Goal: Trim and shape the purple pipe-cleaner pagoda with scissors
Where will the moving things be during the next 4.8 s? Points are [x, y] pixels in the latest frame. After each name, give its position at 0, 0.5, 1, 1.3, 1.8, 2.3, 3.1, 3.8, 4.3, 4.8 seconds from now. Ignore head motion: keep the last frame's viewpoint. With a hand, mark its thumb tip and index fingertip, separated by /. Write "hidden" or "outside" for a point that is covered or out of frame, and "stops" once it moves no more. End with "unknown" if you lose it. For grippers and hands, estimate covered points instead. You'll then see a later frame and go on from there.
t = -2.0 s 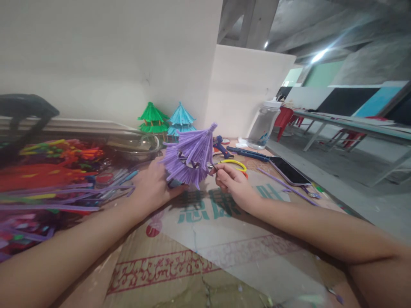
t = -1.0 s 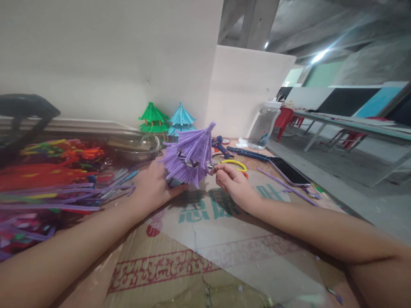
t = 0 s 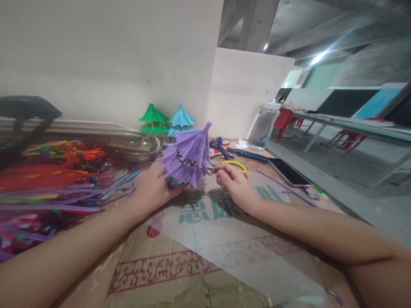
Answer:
purple pipe-cleaner pagoda: [186, 159] [187, 159] [188, 159] [188, 159] [187, 159] [179, 155] [190, 161] [190, 160] [186, 157] [187, 156]
small black snips: [216, 168] [216, 168] [216, 168] [215, 168] [215, 168] [216, 166] [225, 165] [221, 173] [217, 166] [217, 162]
left hand: [185, 182]/[181, 162] [183, 183]/[180, 163] [183, 183]/[180, 162] [184, 182]/[182, 163] [184, 182]/[182, 163] [174, 177]/[172, 176] [181, 182]/[180, 163] [180, 181]/[180, 163] [179, 178]/[176, 161] [183, 179]/[174, 161]
right hand: [214, 168]/[212, 174] [216, 168]/[213, 174] [215, 167]/[213, 174] [214, 168]/[213, 174] [214, 168]/[212, 174] [215, 164]/[213, 172] [212, 167]/[214, 172] [206, 179]/[214, 184] [215, 167]/[210, 171] [219, 168]/[216, 165]

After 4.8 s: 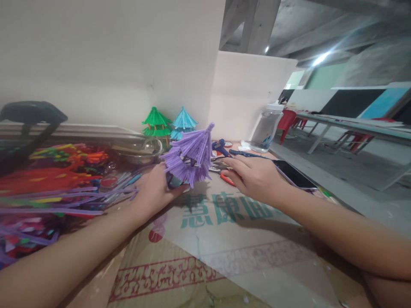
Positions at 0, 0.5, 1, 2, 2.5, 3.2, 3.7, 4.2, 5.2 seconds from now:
purple pipe-cleaner pagoda: [189, 158] [191, 159] [191, 159] [192, 159] [191, 159] [189, 159] [191, 165] [186, 168] [187, 168]
small black snips: [220, 165] [217, 168] [217, 168] [217, 168] [217, 169] [217, 173] [222, 178] [213, 185] [209, 188]
left hand: [185, 182]/[176, 164] [186, 184]/[177, 164] [186, 184]/[177, 165] [185, 184]/[179, 164] [186, 184]/[178, 165] [186, 183]/[179, 180] [187, 189]/[181, 184] [180, 184]/[184, 178] [181, 183]/[184, 168]
right hand: [222, 171]/[218, 168] [220, 172]/[220, 165] [221, 172]/[221, 169] [222, 171]/[220, 167] [223, 171]/[220, 167] [219, 178]/[214, 171] [219, 187]/[215, 178] [212, 189]/[207, 191] [207, 188]/[205, 199]

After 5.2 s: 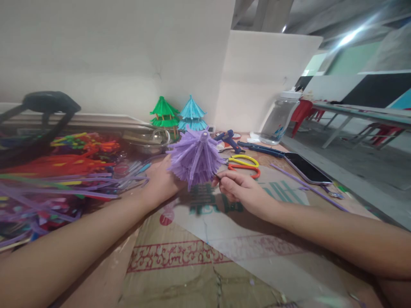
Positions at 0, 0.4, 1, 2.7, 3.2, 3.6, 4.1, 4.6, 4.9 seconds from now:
purple pipe-cleaner pagoda: [195, 158] [194, 157] [191, 150] [191, 154] [195, 152] stops
small black snips: [218, 177] [218, 175] [224, 164] hidden [238, 144] [230, 151] stops
left hand: [189, 173]/[192, 158] [187, 174]/[189, 160] [189, 171]/[188, 168] [190, 174]/[185, 175] [195, 173]/[188, 171] [193, 174]/[190, 166] stops
right hand: [216, 177]/[213, 189] [218, 175]/[213, 187] [221, 166]/[215, 169] unknown

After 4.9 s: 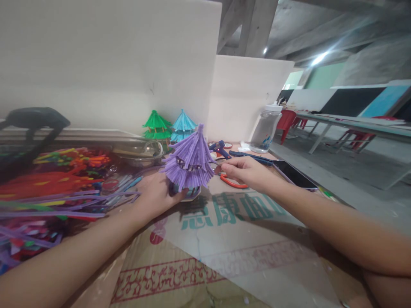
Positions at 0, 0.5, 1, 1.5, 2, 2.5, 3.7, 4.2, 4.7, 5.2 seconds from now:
small black snips: [218, 163] [218, 163] [217, 163] [216, 171] [212, 171] [217, 168] [211, 183] [215, 177] [216, 176] [218, 172]
left hand: [184, 187]/[180, 178] [185, 187]/[181, 178] [185, 187]/[180, 178] [178, 179]/[176, 181] [179, 179]/[175, 175] [183, 184]/[176, 166] [182, 187]/[185, 173] [181, 185]/[179, 174] [186, 186]/[178, 176] [188, 187]/[181, 173]
right hand: [215, 167]/[214, 176] [216, 166]/[216, 176] [215, 166]/[215, 176] [216, 167]/[214, 173] [216, 171]/[213, 172] [219, 167]/[214, 167] [210, 188]/[204, 186] [215, 183]/[209, 182] [220, 181]/[216, 174] [220, 179]/[217, 172]

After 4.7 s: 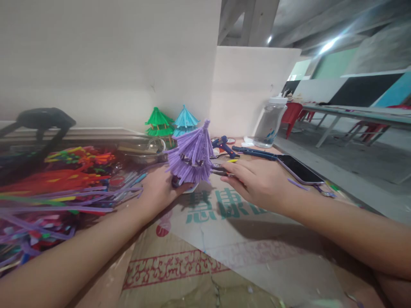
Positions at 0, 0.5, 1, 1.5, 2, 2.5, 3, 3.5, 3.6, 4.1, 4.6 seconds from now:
small black snips: [219, 171] [221, 167] [221, 167] [221, 167] [221, 167] [221, 167] [221, 169] [221, 167] [221, 167] [221, 170] [212, 182]
right hand: [223, 176]/[219, 169] [223, 174]/[221, 167] [224, 174]/[222, 167] [224, 173]/[225, 167] [224, 172]/[224, 168] [224, 173]/[225, 168] [223, 175]/[222, 166] [224, 173]/[224, 166] [224, 173]/[224, 167] [224, 175]/[218, 176] [212, 187]/[207, 189]

